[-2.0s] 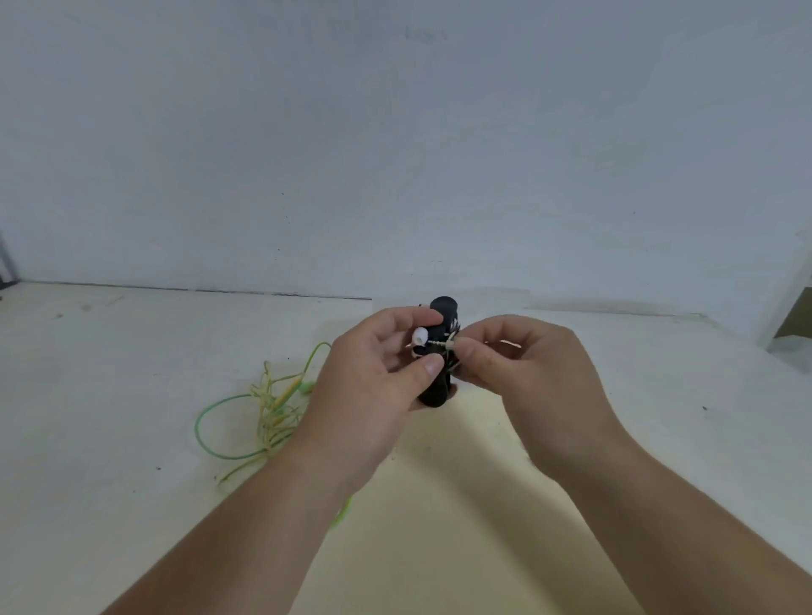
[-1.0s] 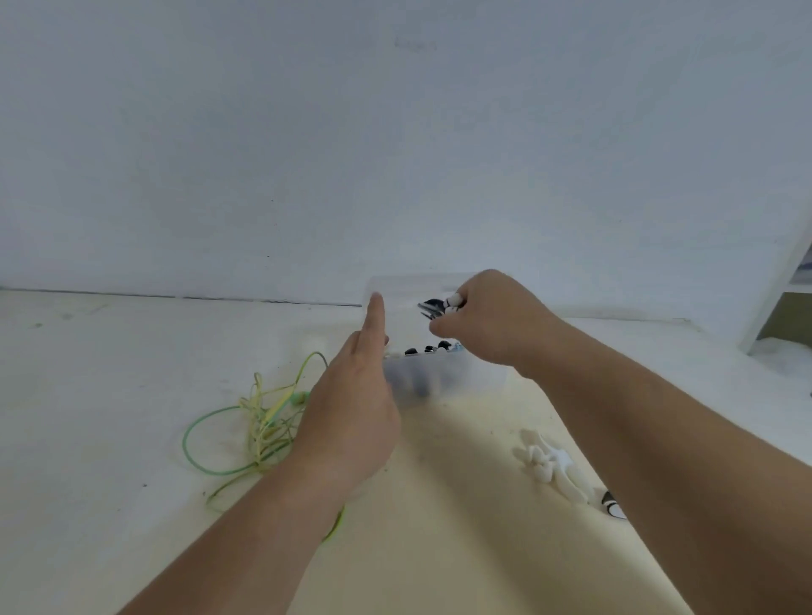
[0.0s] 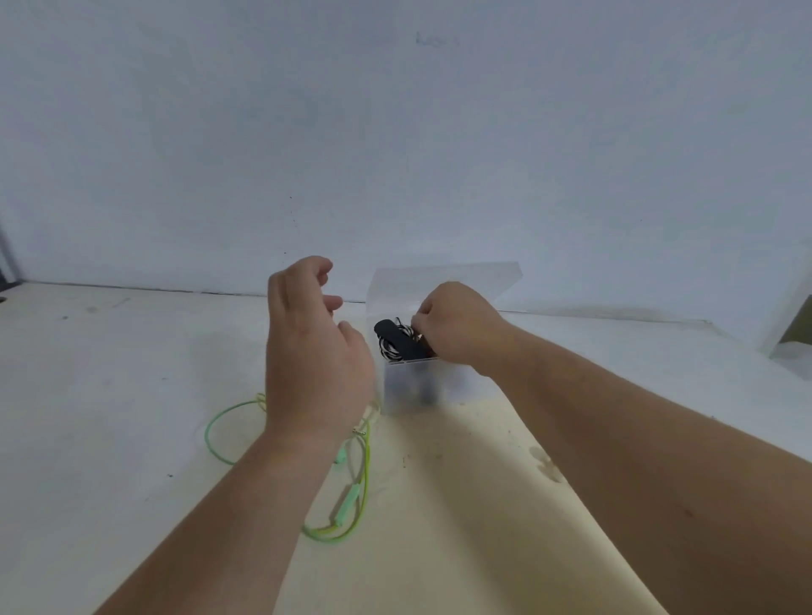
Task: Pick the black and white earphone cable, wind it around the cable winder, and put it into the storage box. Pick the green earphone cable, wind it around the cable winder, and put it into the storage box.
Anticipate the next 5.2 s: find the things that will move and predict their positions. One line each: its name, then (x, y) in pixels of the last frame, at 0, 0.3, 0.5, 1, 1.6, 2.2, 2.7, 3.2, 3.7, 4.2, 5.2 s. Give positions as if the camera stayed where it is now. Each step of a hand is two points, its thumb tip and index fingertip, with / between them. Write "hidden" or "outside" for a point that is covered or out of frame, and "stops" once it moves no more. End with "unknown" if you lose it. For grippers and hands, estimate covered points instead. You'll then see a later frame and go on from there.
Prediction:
green earphone cable: (345, 488) (345, 488) (345, 488) (370, 486) (465, 387) (455, 499) (520, 481) (426, 526) (449, 513) (452, 490) (561, 407)
pale green-yellow earphone cable: (296, 416) (296, 416) (296, 416) (312, 427) (329, 439) (396, 485) (367, 469) (400, 476) (371, 432) (378, 412) (320, 435)
left hand: (331, 324)/(332, 267) (296, 306)/(312, 303) (331, 374)/(314, 378) (433, 379)/(416, 427) (328, 357)/(316, 391) (440, 376)/(396, 408) (318, 405)/(351, 396) (400, 536)/(432, 463) (402, 419)/(418, 390) (399, 372)/(406, 331) (247, 377)/(259, 357)
right hand: (429, 322)/(439, 331) (448, 340)/(440, 348) (442, 399)/(419, 393) (407, 397)/(419, 355) (643, 313)/(652, 328) (438, 380)/(451, 414) (564, 312)/(581, 352) (457, 556)/(464, 521) (421, 456)/(438, 447) (430, 431)/(437, 457) (604, 306)/(637, 319)

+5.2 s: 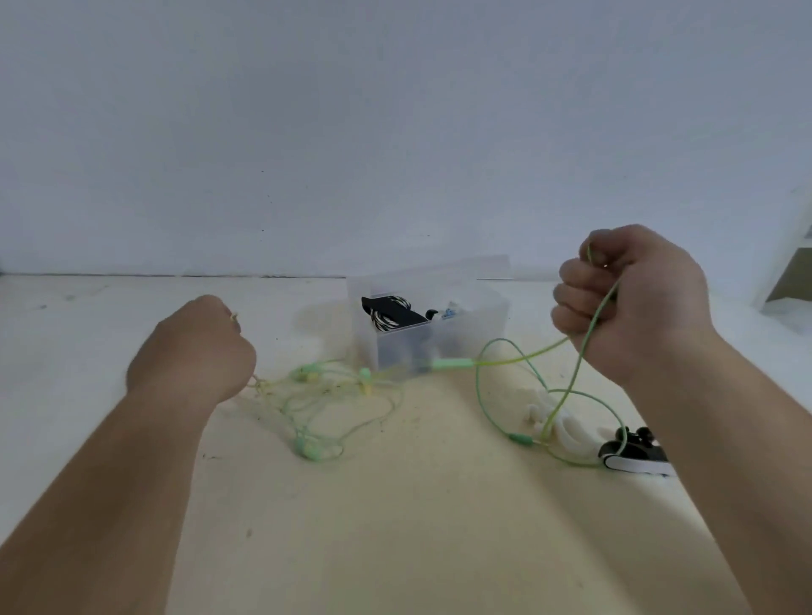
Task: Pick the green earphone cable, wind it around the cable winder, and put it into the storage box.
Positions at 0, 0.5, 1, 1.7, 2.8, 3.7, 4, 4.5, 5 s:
green earphone cable: (533, 361) (452, 401) (558, 280) (566, 302) (519, 384) (538, 326) (538, 348) (550, 367) (470, 369)
pale green-yellow earphone cable: (298, 406) (256, 400) stops
white cable winder: (562, 425) (562, 425) (562, 425) (562, 425) (562, 425) (555, 453) (554, 459) (510, 360) (458, 334)
left hand: (221, 351)/(233, 332) (369, 304)/(345, 323) (382, 364)/(389, 371) (396, 365)/(397, 324) (441, 331)/(447, 362) (569, 423)/(593, 391) (549, 453)/(565, 437) (493, 354)/(497, 327) (448, 330)/(440, 315)
right hand: (574, 257)/(606, 267) (462, 428)/(460, 412) (553, 236)/(557, 232) (566, 276)/(558, 279) (472, 332)/(446, 330) (532, 275)/(528, 295) (519, 288)/(512, 308) (504, 301)/(501, 323) (477, 310)/(491, 337)

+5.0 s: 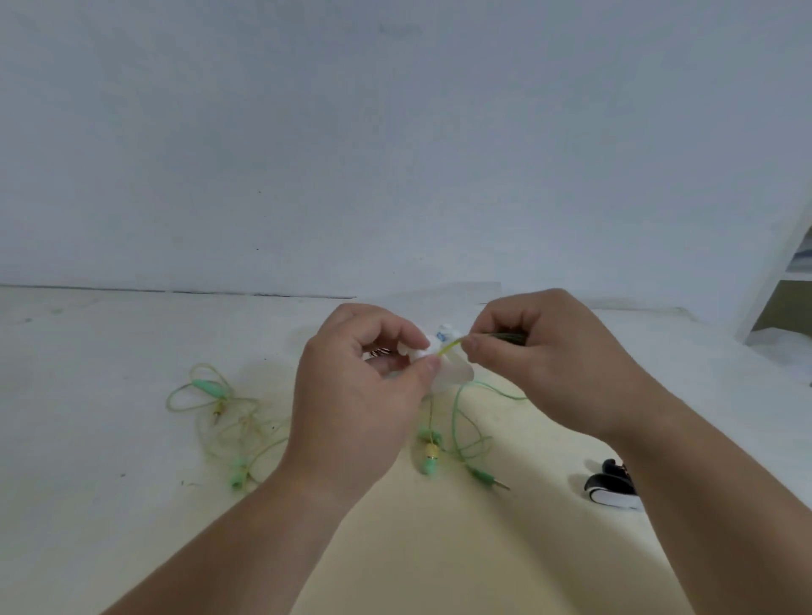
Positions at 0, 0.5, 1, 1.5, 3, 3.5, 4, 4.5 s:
green earphone cable: (457, 399) (488, 363) (473, 377) (467, 386) (450, 359) (441, 375) (458, 378) (410, 347)
white cable winder: (444, 366) (453, 385) (443, 379) (436, 376) (432, 339) (413, 375) (455, 377) (392, 335)
left hand: (436, 359)/(427, 345) (452, 389)/(433, 376) (428, 381)/(423, 371) (440, 384)/(419, 369) (422, 354)/(398, 328) (404, 378)/(417, 361) (440, 395)/(437, 355) (377, 344)/(369, 317)
right hand: (465, 339)/(478, 367) (553, 255)/(546, 283) (555, 327)/(536, 310) (457, 351)/(473, 382) (451, 359)/(486, 395) (454, 359)/(462, 391) (469, 330)/(481, 367) (430, 387)/(426, 420)

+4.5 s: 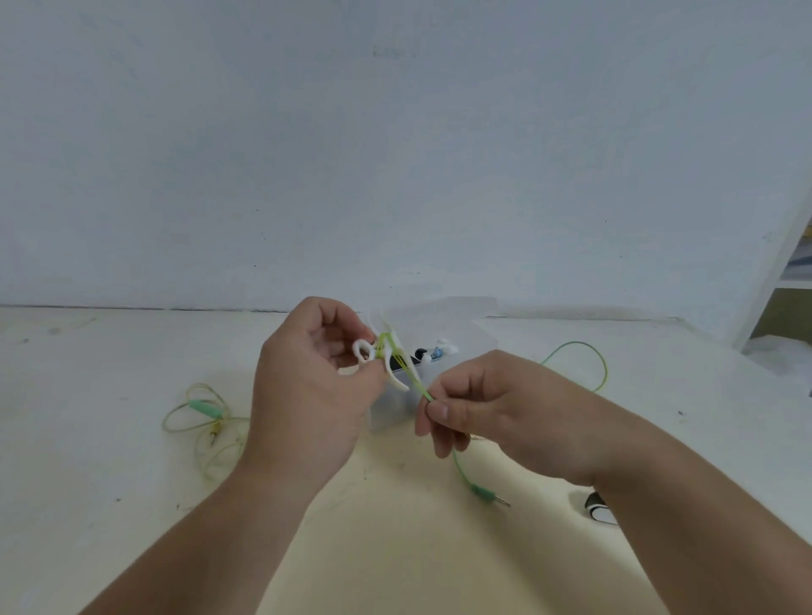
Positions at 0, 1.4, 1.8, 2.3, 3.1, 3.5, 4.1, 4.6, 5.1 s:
green earphone cable: (406, 365) (424, 397) (449, 398) (398, 368) (447, 403) (396, 352) (423, 400) (428, 379) (421, 395)
white cable winder: (387, 355) (409, 395) (444, 402) (387, 364) (440, 406) (390, 352) (409, 396) (424, 377) (407, 395)
left hand: (374, 362)/(365, 336) (410, 404)/(417, 377) (435, 416)/(432, 379) (377, 375)/(373, 347) (437, 420)/(428, 379) (385, 368)/(363, 334) (407, 403)/(417, 378) (420, 400)/(397, 354) (401, 403)/(413, 376)
right hand: (426, 405)/(423, 439) (440, 380)/(443, 421) (458, 346)/(476, 391) (420, 418)/(413, 447) (459, 343)/(465, 361) (414, 393)/(406, 438) (439, 374)/(445, 413) (444, 363)/(451, 415) (443, 372)/(443, 407)

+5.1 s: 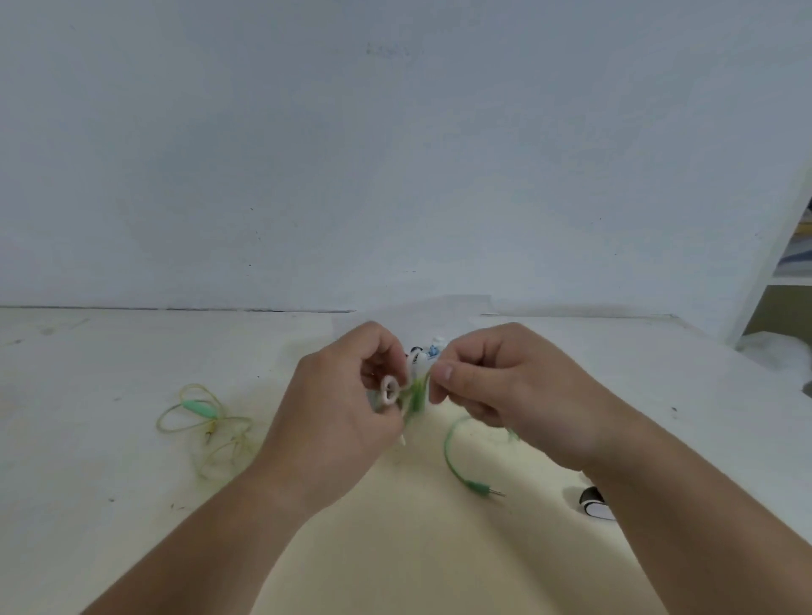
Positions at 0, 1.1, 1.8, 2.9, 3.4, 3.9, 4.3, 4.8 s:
green earphone cable: (416, 393) (447, 405) (424, 415) (431, 414) (418, 368) (396, 366) (419, 397) (435, 383)
white cable winder: (402, 393) (440, 404) (409, 412) (417, 412) (411, 369) (381, 368) (408, 393) (426, 384)
left hand: (396, 401)/(408, 374) (429, 425)/(427, 380) (404, 419)/(417, 391) (405, 421)/(419, 390) (420, 390)/(389, 346) (372, 376)/(380, 353) (387, 402)/(407, 376) (429, 402)/(409, 362)
right hand: (438, 369)/(438, 404) (459, 342)/(461, 377) (431, 382)/(443, 417) (441, 358)/(450, 384) (418, 383)/(426, 428) (434, 421)/(435, 443) (446, 352)/(447, 370) (443, 354)/(452, 395)

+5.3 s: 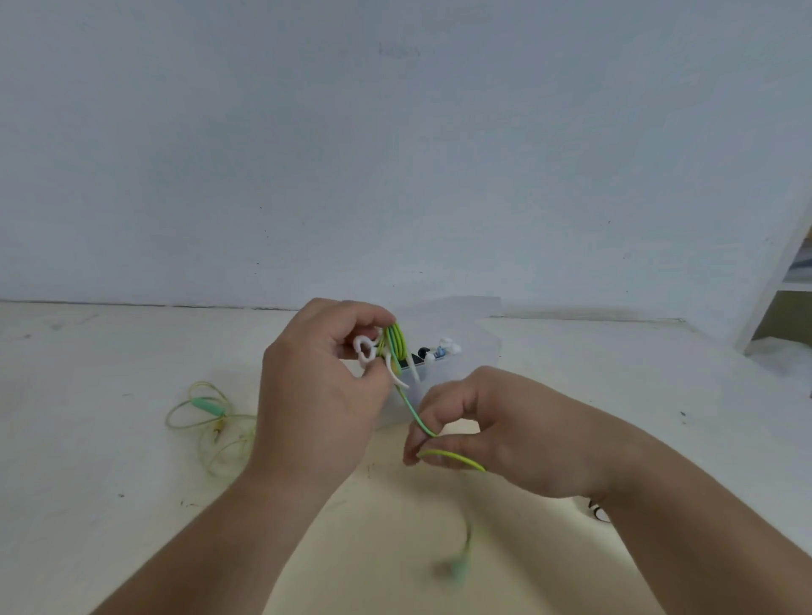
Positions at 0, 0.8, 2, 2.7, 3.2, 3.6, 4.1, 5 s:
green earphone cable: (396, 347) (386, 353) (417, 364) (454, 407) (417, 360) (428, 403) (463, 406) (402, 363)
white cable winder: (386, 355) (371, 356) (409, 369) (442, 407) (411, 366) (414, 399) (455, 407) (410, 353)
left hand: (373, 360)/(402, 318) (361, 361)/(393, 326) (410, 377)/(418, 342) (430, 411)/(450, 340) (419, 374)/(395, 324) (411, 401)/(440, 360) (446, 418)/(449, 366) (412, 353)/(399, 332)
right hand: (417, 447)/(407, 459) (442, 450)/(416, 456) (433, 417)/(433, 453) (473, 328)/(473, 363) (428, 413)/(426, 452) (447, 376)/(455, 417) (469, 332)/(495, 378) (430, 378)/(429, 407)

